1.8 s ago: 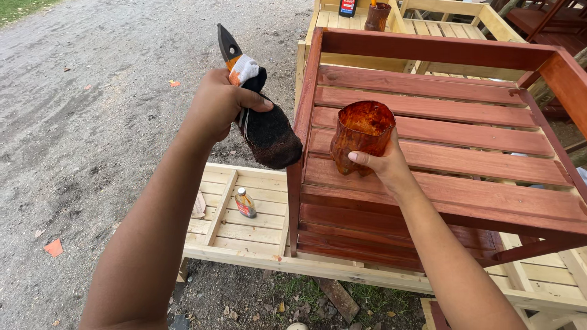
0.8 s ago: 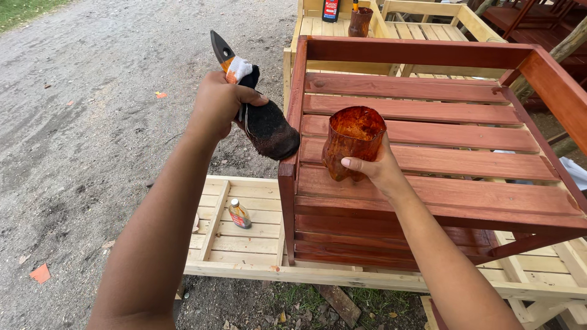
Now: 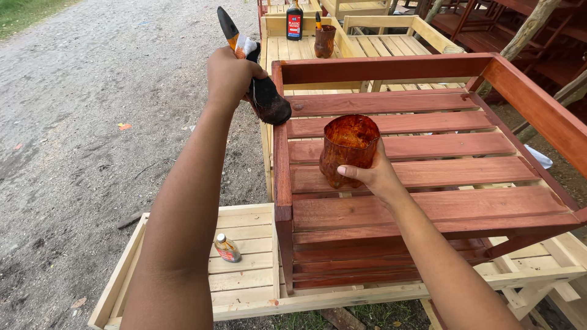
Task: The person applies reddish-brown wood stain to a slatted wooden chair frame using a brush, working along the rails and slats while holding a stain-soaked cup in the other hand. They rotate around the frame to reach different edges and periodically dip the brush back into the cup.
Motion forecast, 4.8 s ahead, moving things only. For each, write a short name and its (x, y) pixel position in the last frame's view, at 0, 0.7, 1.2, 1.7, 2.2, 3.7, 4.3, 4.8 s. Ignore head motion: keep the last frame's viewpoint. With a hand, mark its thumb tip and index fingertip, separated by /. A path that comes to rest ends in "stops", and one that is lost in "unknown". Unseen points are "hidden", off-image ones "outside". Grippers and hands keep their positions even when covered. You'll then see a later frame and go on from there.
paintbrush wrapped in black and white cloth: (257, 76) (256, 88) (246, 137) (265, 87) (273, 59) (311, 12) (352, 44) (351, 47)
stain-coated cut plastic bottle cup: (349, 151) (344, 136) (351, 135) (354, 136) (351, 137) (436, 84) (474, 93) (436, 94)
left hand: (259, 72)/(252, 67) (262, 87)/(251, 85) (255, 139)/(243, 138) (269, 87)/(256, 81) (269, 54)/(263, 51) (315, 22)/(306, 4) (353, 49)/(352, 37) (356, 53)/(348, 35)
right hand: (340, 168)/(359, 129) (335, 153)/(353, 116) (342, 152)/(358, 116) (347, 155)/(360, 118) (343, 154)/(358, 118) (428, 102)/(433, 74) (470, 106)/(474, 81) (431, 109)/(440, 83)

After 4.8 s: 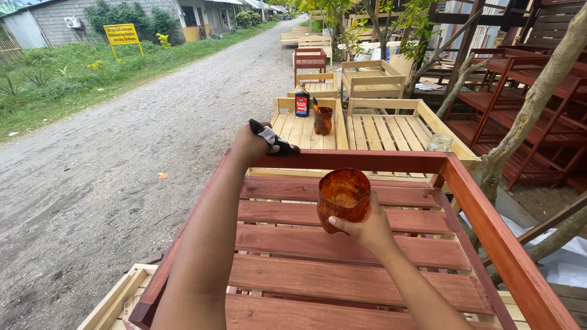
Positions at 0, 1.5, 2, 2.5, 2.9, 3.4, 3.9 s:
paintbrush wrapped in black and white cloth: (274, 141) (432, 146) (367, 140) (273, 135) (420, 188) (443, 231) (406, 179)
stain-coated cut plastic bottle cup: (344, 200) (432, 214) (410, 206) (418, 210) (422, 216) (427, 223) (410, 223)
left hand: (278, 147)/(273, 130) (434, 151)/(433, 141) (371, 146)/(363, 135) (277, 141)/(268, 130) (416, 202)/(414, 182) (429, 236)/(439, 227) (408, 191)/(401, 179)
right hand: (330, 218)/(354, 186) (411, 227)/(451, 201) (393, 219)/(423, 194) (400, 233)/(436, 195) (404, 241)/(439, 194) (402, 246)/(419, 214) (399, 238)/(427, 198)

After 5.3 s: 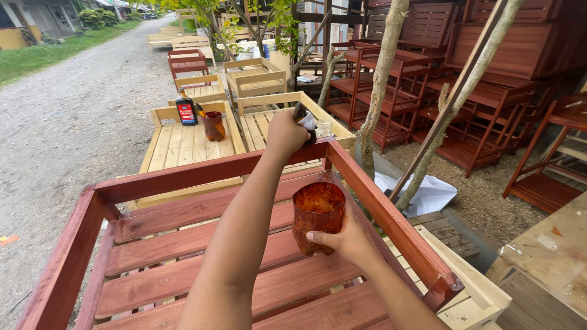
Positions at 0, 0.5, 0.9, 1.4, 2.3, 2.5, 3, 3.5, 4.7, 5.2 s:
paintbrush wrapped in black and white cloth: (306, 125) (228, 134) (161, 140) (106, 147) (82, 168) (74, 185) (35, 264) outside (151, 237) (163, 192)
stain-coated cut plastic bottle cup: (318, 218) (272, 217) (253, 215) (245, 209) (238, 217) (238, 235) (234, 272) outside (232, 210) (245, 186)
left hand: (307, 133)/(305, 122) (232, 142)/(224, 130) (162, 145)/(155, 137) (110, 147)/(100, 141) (93, 175)/(77, 165) (86, 194)/(70, 179) (48, 275)/(29, 244) outside (163, 237)/(162, 239) (175, 193)/(175, 194)
right hand: (307, 235)/(326, 194) (265, 236)/(279, 197) (244, 233)/(260, 193) (237, 226)/(252, 188) (233, 236)/(243, 198) (232, 255)/(241, 209) (227, 299)/(239, 241) outside/(264, 324) (228, 228)/(239, 189) (239, 201)/(247, 166)

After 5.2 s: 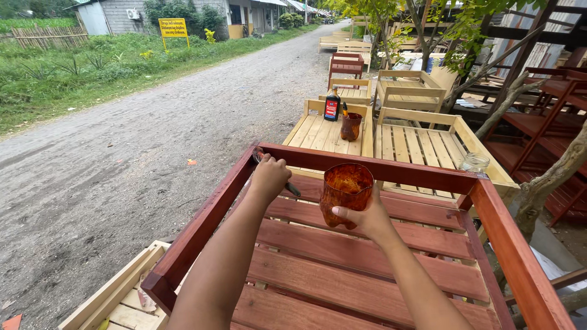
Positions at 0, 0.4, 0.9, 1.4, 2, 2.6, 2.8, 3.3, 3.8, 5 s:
paintbrush wrapped in black and white cloth: (274, 172) (268, 179) (229, 259) (244, 295) (275, 182) (319, 199) (297, 199) (280, 177) (288, 172) (457, 208)
stain-coated cut plastic bottle cup: (346, 195) (349, 207) (318, 229) (323, 239) (392, 218) (385, 209) (382, 212) (374, 234) (379, 250) (500, 310)
left hand: (283, 177)/(282, 177) (275, 188)/(275, 186) (235, 268)/(238, 269) (245, 310)/(252, 289) (276, 170)/(270, 176) (317, 199)/(322, 198) (303, 209)/(294, 202) (283, 192)/(283, 185) (299, 190)/(288, 178) (460, 235)/(454, 216)
right hand: (334, 208)/(356, 176) (338, 221)/(364, 190) (310, 249)/(331, 209) (314, 259)/(333, 222) (378, 229)/(404, 204) (373, 217)/(397, 195) (368, 223)/(390, 199) (360, 253)/(385, 220) (366, 273)/(390, 233) (471, 325)/(526, 298)

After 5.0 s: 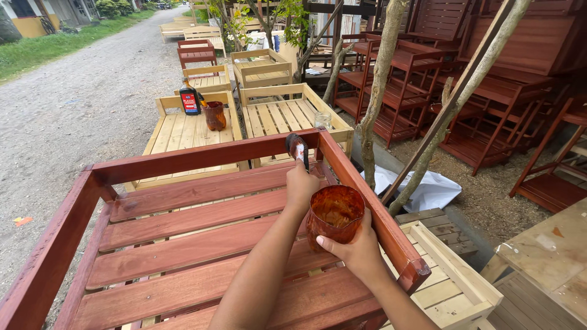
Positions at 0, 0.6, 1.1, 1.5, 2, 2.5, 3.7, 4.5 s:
paintbrush wrapped in black and white cloth: (300, 155) (263, 164) (208, 178) (245, 165) (299, 103) (290, 111) (118, 97) (333, 199)
stain-coated cut plastic bottle cup: (335, 217) (318, 211) (299, 208) (313, 209) (320, 212) (320, 207) (300, 193) (328, 219)
left hand: (308, 176)/(301, 163) (261, 179)/(258, 161) (205, 196)/(200, 175) (237, 162)/(246, 156) (305, 99)/(300, 101) (290, 102)/(289, 107) (134, 91)/(116, 88) (321, 204)/(331, 193)
right hand: (320, 238)/(347, 201) (303, 230)/(329, 194) (285, 225)/(303, 192) (298, 222)/(317, 190) (306, 229)/(329, 192) (306, 221)/(330, 189) (286, 213)/(309, 178) (309, 235)/(339, 189)

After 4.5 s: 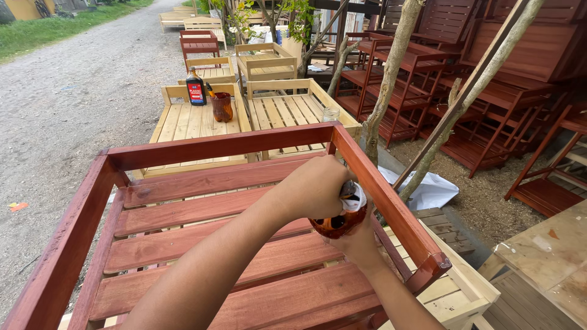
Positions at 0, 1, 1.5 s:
paintbrush wrapped in black and white cloth: (349, 198) (316, 167) (325, 171)
stain-coated cut plastic bottle cup: (338, 217) (331, 205) (335, 207)
left hand: (336, 202)/(346, 192) (327, 165)/(322, 155) (328, 183)/(330, 166)

